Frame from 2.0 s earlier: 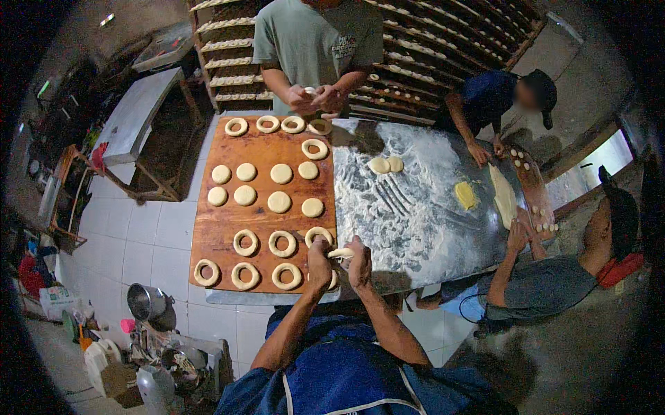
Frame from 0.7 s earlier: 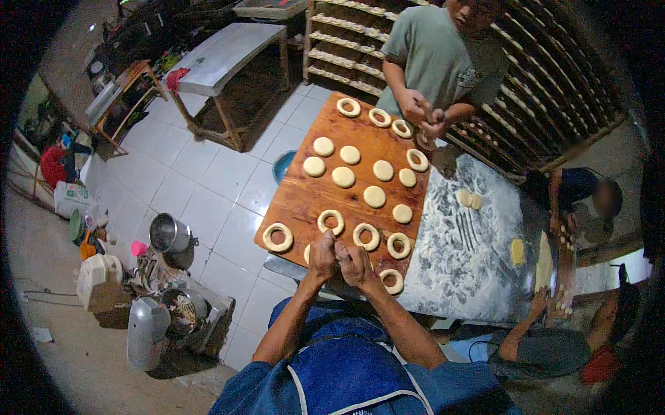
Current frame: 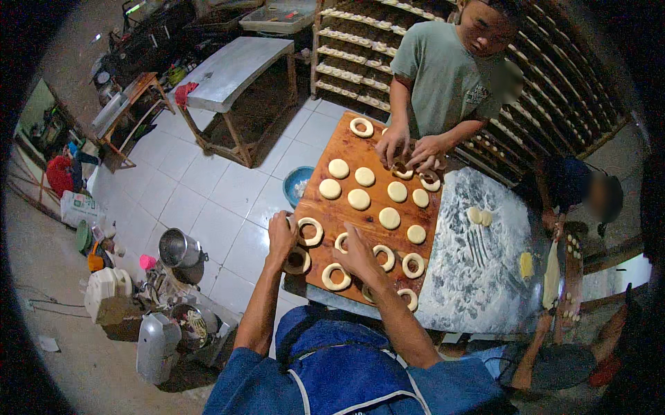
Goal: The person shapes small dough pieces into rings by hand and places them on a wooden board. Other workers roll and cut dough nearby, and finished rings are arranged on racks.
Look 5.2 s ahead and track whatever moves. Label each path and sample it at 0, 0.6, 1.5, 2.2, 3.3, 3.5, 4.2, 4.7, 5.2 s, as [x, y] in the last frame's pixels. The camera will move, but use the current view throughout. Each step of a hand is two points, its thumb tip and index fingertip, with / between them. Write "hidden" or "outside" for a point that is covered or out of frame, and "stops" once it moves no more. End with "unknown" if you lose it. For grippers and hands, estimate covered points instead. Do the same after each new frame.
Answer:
dough piece: [416, 234] [412, 237] [465, 262] [451, 277] [432, 282] [433, 282] [438, 271] [416, 235] [430, 238]
dough piece: [389, 218] [391, 217] hidden hidden [451, 266] [451, 266] [451, 266] [434, 252] [444, 264]
left hand: [296, 216]/[290, 217] [386, 217]/[384, 206] [459, 266]/[456, 258] [446, 278]/[446, 266] [419, 261]/[421, 270] [424, 263]/[426, 272] [417, 249]/[418, 259] [403, 221]/[398, 218] [436, 247]/[432, 244]
right hand: [341, 243]/[350, 223] [407, 241]/[413, 235] [459, 264]/[468, 261] [456, 269]/[448, 266] [437, 274]/[431, 284] [435, 274]/[427, 276] [441, 261]/[431, 274] [434, 257]/[447, 243] [452, 268]/[461, 265]

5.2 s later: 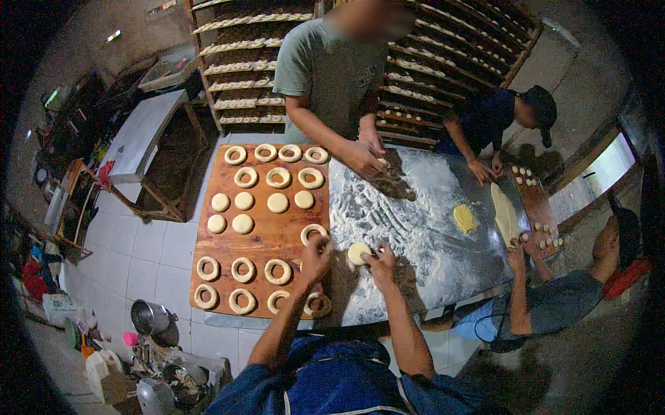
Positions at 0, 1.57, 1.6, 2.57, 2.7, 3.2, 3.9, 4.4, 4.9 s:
dough piece: [359, 253] [338, 278] [339, 279] [314, 265] [296, 259] [281, 235] stops
dough piece: [242, 223] [242, 223] [242, 223] [242, 223] [242, 223] [242, 223] [242, 223] [393, 258] [414, 257]
dough piece: [216, 223] [216, 223] [216, 223] [216, 223] [216, 223] [216, 223] [228, 216] [285, 238] [355, 261]
left hand: [335, 241]/[333, 239] [323, 263]/[328, 273] [324, 262]/[329, 272] [299, 252]/[308, 264] [276, 240]/[284, 251] [274, 231]/[267, 231] [216, 217]/[216, 214] [352, 271]/[353, 259] [376, 275]/[375, 263]
right hand: [366, 255]/[376, 249] [346, 265]/[343, 275] [347, 265]/[343, 274] [315, 253]/[314, 273] [300, 244]/[299, 257] [293, 253]/[299, 237] [238, 233]/[241, 219] [391, 259]/[394, 250] [411, 257]/[418, 252]

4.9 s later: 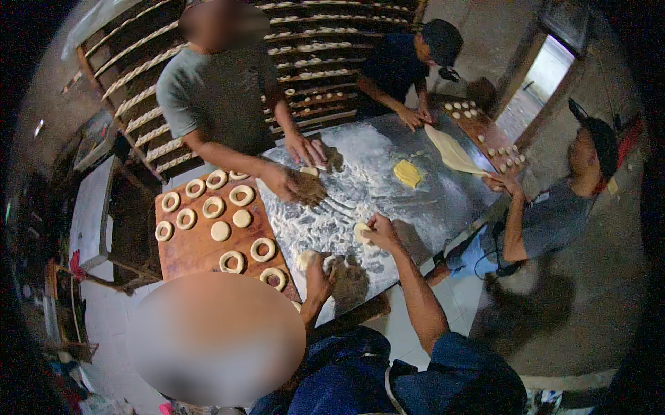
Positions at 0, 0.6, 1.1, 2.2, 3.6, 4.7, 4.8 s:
dough piece: [363, 232] [336, 257] [325, 267] [312, 278] [213, 275] [204, 279] [204, 279]
dough piece: [306, 259] [309, 259] [309, 259] [309, 259] [309, 259] [337, 261] [335, 263]
left hand: [333, 264]/[326, 253] [335, 259]/[335, 257] [318, 269]/[318, 260] [296, 265]/[307, 270] [198, 271]/[197, 275] [332, 265]/[330, 261] [332, 264]/[334, 263]
right hand: [362, 233]/[367, 226] [342, 261]/[342, 245] [341, 244]/[331, 251] [311, 266]/[312, 269] [236, 282]/[236, 263] [341, 260]/[345, 250] [340, 262]/[342, 251]

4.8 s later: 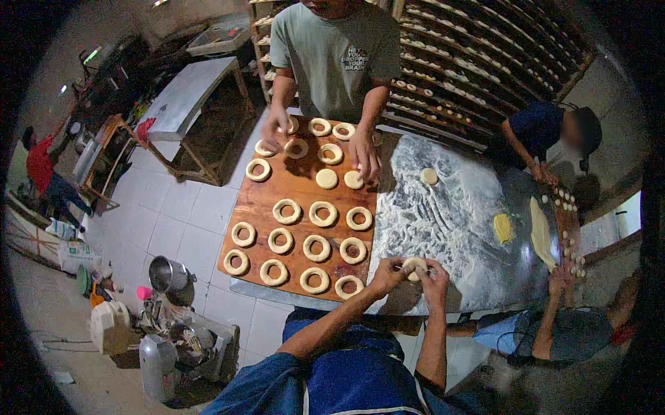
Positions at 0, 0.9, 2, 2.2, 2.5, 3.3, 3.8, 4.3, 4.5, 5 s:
dough piece: [415, 268] [396, 269] [377, 274] [360, 269] [328, 264] [245, 211] [252, 202] stops
left hand: [413, 267]/[411, 267] [395, 271]/[395, 258] [374, 259]/[372, 266] [352, 252]/[359, 260] [317, 244]/[324, 255] [236, 198]/[247, 206] [251, 199]/[245, 195] [237, 198]/[236, 195] [210, 232]/[209, 229] [218, 263]/[221, 263]
right hand: [418, 269]/[423, 261] [416, 262]/[409, 257] [383, 263]/[379, 273] [372, 259]/[368, 269] [335, 251]/[337, 262] [259, 203]/[259, 210] [311, 272]/[315, 257] [408, 298]/[416, 288] [414, 312]/[433, 306] [407, 320]/[438, 310]

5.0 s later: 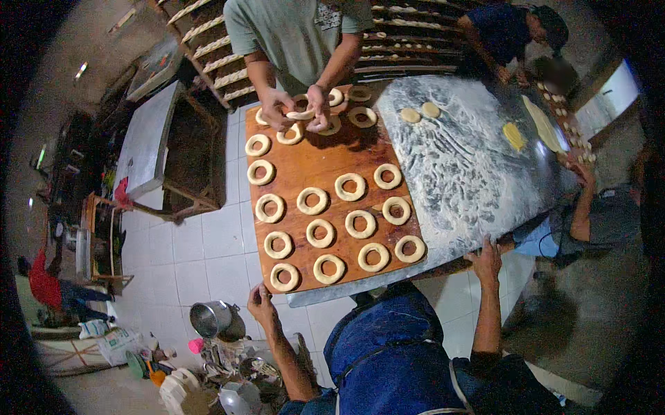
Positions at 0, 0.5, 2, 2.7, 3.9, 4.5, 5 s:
dough piece: [430, 110] [430, 110] [420, 151] [449, 200] [450, 211] [445, 213] [432, 217]
left hand: [261, 286]/[263, 285] [262, 285]/[262, 283] [384, 236]/[377, 233] [450, 202]/[443, 196] [456, 215]/[445, 198] [436, 190]/[439, 206] [421, 199]/[426, 209]
right hand: [466, 257]/[490, 235] [464, 255]/[487, 234] [430, 148]/[431, 142] [452, 206]/[452, 195] [459, 197]/[447, 203] [452, 195]/[443, 208] [436, 208]/[433, 217]

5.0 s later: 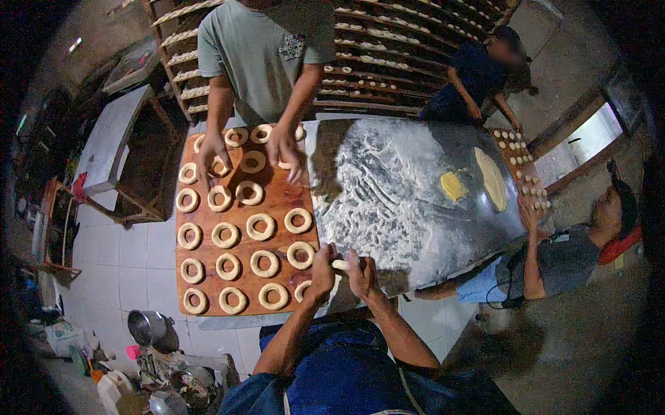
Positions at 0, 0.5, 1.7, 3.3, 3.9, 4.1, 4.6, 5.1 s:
dough piece: [341, 265] [333, 263] [293, 189] [293, 189] hidden hidden hidden hidden
left hand: [329, 247]/[334, 257] [315, 243]/[323, 253] [277, 192]/[270, 188] [207, 290]/[203, 288] [208, 274]/[189, 269] [206, 272]/[190, 267] [198, 256]/[186, 260] [196, 259]/[188, 261]
right hand: [345, 257]/[344, 264] [334, 259]/[337, 258] [322, 229]/[335, 210] [409, 300]/[415, 299] [431, 278]/[437, 286] [432, 278]/[437, 287] [432, 277]/[438, 286] [393, 305]/[399, 307]

